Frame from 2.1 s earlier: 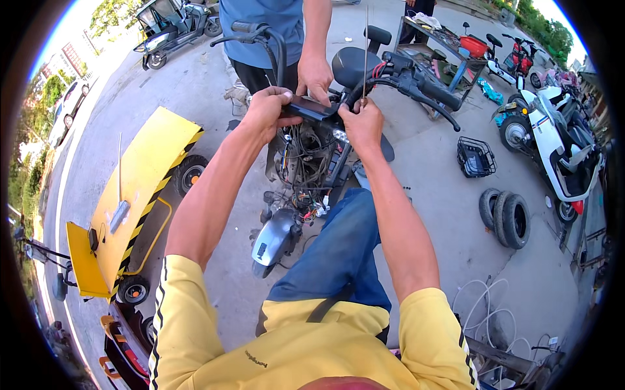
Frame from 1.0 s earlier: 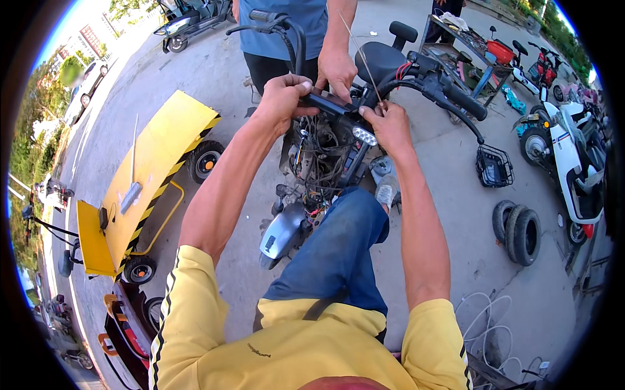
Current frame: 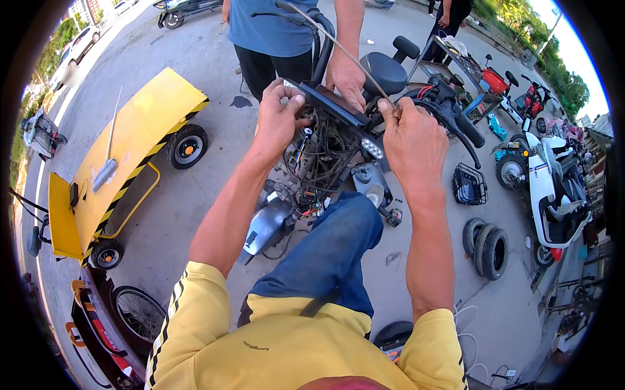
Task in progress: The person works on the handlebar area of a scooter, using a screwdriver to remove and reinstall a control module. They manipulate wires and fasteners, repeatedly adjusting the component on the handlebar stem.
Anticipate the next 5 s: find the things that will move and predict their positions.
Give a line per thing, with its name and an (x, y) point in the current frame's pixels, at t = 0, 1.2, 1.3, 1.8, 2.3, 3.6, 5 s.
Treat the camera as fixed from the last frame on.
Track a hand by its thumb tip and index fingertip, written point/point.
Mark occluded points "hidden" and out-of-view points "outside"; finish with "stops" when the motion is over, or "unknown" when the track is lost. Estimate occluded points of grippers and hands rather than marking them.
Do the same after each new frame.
black display module with turn signals: (334, 105) (334, 103) (333, 102) (337, 108) (343, 105) (341, 99) (342, 94)
long thin screwdriver: (353, 60) (329, 72) (329, 69) (331, 76) (335, 68) (356, 65) (359, 61)
left hand: (302, 97)/(306, 97) (335, 124)/(329, 122) (326, 113)/(325, 116) (323, 77)/(322, 104) (336, 76)/(337, 98) (337, 124)/(331, 125) (338, 117)/(329, 113)
right hand: (381, 106)/(397, 119) (350, 122)/(365, 112) (350, 122)/(366, 113) (351, 127)/(367, 117) (353, 124)/(368, 114) (354, 120)/(365, 112) (350, 113)/(366, 101)

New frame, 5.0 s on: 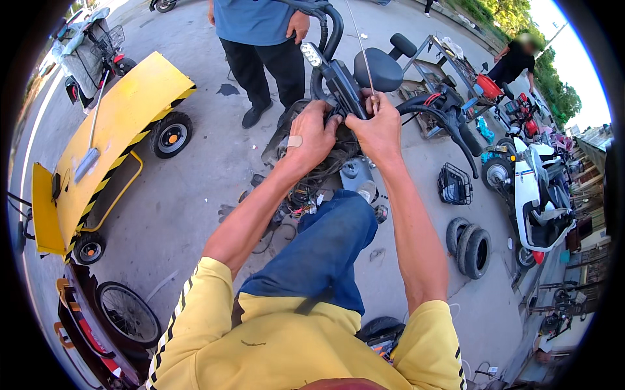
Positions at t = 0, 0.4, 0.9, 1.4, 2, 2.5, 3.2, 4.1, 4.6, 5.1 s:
black display module with turn signals: (343, 91) (351, 127) (340, 227) (337, 233) (339, 241) (332, 242) (343, 243) (338, 244) (334, 244) (339, 242)
long thin screwdriver: (364, 58) (372, 94) (416, 240) (403, 230) (407, 254) (395, 242) (400, 232) (388, 230) stops
left hand: (337, 115)/(327, 110) (342, 146)/(337, 136) (314, 214)/(327, 210) (310, 225)/(324, 216) (322, 234)/(317, 224) (320, 239)/(311, 219) (328, 248)/(320, 222) (299, 226)/(300, 217) (287, 233)/(291, 226) (324, 225)/(331, 221)
right hand: (351, 112)/(368, 100) (354, 160)/(376, 160) (355, 258)/(369, 262) (351, 243)/(365, 252) (344, 259)/(360, 267) (331, 263)/(354, 260) (343, 263)/(363, 261) (347, 260)/(364, 260) (343, 262)/(360, 262) (335, 262)/(352, 255)

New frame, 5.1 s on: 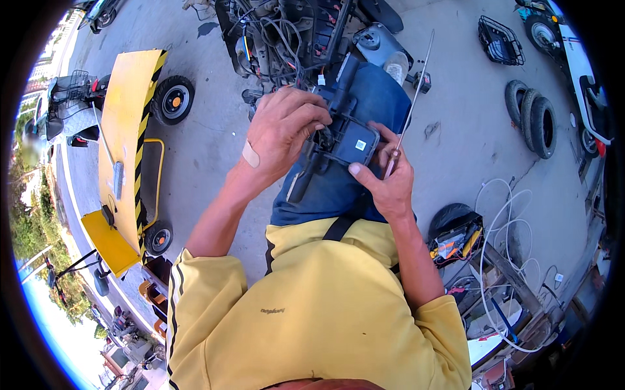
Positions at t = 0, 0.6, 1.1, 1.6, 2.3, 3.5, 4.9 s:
black display module with turn signals: (347, 139) (354, 140) (369, 121) (369, 119) (370, 117) (368, 119) (376, 118)
long thin screwdriver: (412, 107) (428, 120) (438, 104) (439, 101) (440, 101) (421, 158) (422, 134)
left hand: (316, 124)/(322, 116) (329, 112)/(334, 110) (343, 105)/(346, 104) (345, 107)/(347, 104) (346, 104)/(347, 99) (342, 104)/(343, 98) (350, 119)/(362, 112)
right hand: (352, 166)/(376, 150) (359, 167)/(385, 163) (382, 143)/(407, 143) (381, 142)/(406, 141) (445, 165)/(450, 157) (456, 197)/(467, 192) (449, 151)/(466, 145)

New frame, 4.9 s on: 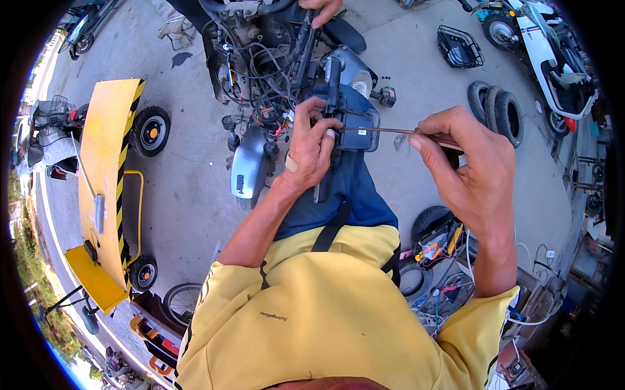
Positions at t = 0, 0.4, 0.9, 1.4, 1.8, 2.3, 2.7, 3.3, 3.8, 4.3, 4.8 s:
black display module with turn signals: (352, 131) (347, 130) (340, 141) (349, 135) (329, 158) (323, 166) (339, 141) (362, 128) (356, 123) (360, 124) (353, 126)
long thin screwdriver: (395, 131) (348, 124) hidden hidden hidden hidden hidden (346, 115) (354, 103) (360, 104) hidden
left hand: (328, 134)/(338, 126) (326, 131)/(335, 121) (320, 131)/(326, 115) (324, 131)/(330, 116) (321, 130)/(326, 115) (324, 126)/(327, 107) (327, 128)/(333, 114) (347, 133)/(347, 119) (345, 130)/(345, 116) (346, 131)/(346, 117) (331, 129)/(335, 115)
right hand: (419, 142)/(432, 133) (367, 119)/(372, 97) (328, 87)/(323, 63) (328, 93)/(299, 59) (322, 101)/(289, 52) (327, 104)/(308, 71) (345, 106)/(321, 84) (360, 92)/(345, 69) (376, 74)/(362, 49) (377, 83)/(364, 53) (441, 103)/(462, 65)

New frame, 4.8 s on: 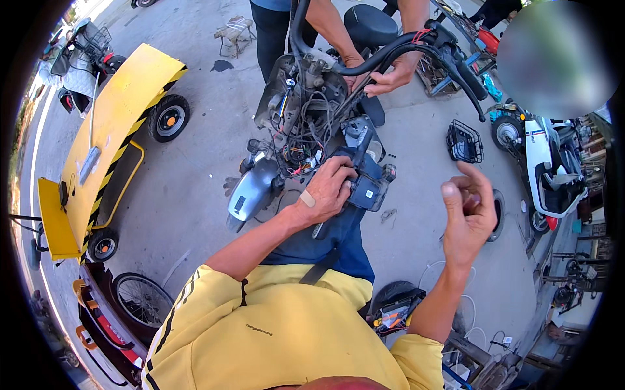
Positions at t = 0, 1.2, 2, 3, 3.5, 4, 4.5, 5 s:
black display module with turn signals: (364, 188) (379, 167) (305, 129) (252, 70) (241, 73) (247, 71) (273, 56) (316, 47)
long thin screwdriver: hidden (424, 226) (413, 174) (416, 153) (416, 158) (475, 188) (463, 166) (450, 146)
T-handle socket wrench: (355, 95) (355, 95) (355, 95) (343, 80) (340, 86) (365, 90) (469, 237) (395, 244)
left hand: (346, 184)/(354, 175) (323, 200)/(359, 170) (271, 151)/(262, 113) (224, 83)/(242, 76) (215, 89)/(231, 81) (221, 88)/(237, 81) (243, 65)/(260, 63) (279, 41)/(288, 45)
right hand: (443, 185)/(464, 162) (405, 148)/(408, 151) (381, 86)/(385, 97) (353, 102)/(366, 90) (364, 121)/(374, 82) (410, 144)/(412, 127) (524, 236)/(530, 226) (427, 229)/(431, 228)

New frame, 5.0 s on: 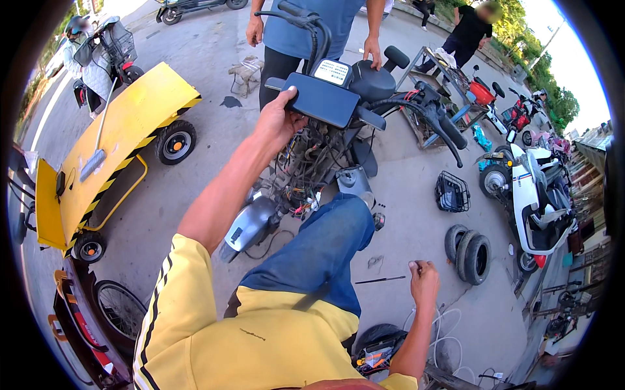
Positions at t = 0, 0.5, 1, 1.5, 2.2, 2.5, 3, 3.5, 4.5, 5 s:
black display module with turn signals: (322, 98) (334, 96) (329, 94) (335, 95) (336, 96) (339, 96) (337, 94) (335, 95) (331, 98) (331, 102)
long thin screwdriver: (430, 185) (420, 172) hidden hidden hidden hidden hidden hidden hidden hidden
left hand: (292, 89)/(299, 94) (310, 81)/(313, 91) (328, 112)/(317, 106) (330, 123)/(323, 120) (331, 125)/(326, 130) (331, 118)/(334, 132) (328, 118)/(327, 120) (323, 120)/(320, 125) (332, 126)/(320, 121) (328, 126)/(319, 124)
right hand: (412, 266)/(415, 266) (343, 129)/(366, 98) (338, 105)/(351, 95) (345, 106)/(359, 96) (346, 104)/(358, 92) (347, 101)/(361, 92) (345, 96)/(361, 87) (343, 100)/(360, 91) (340, 104)/(353, 97) (343, 121)/(353, 103)

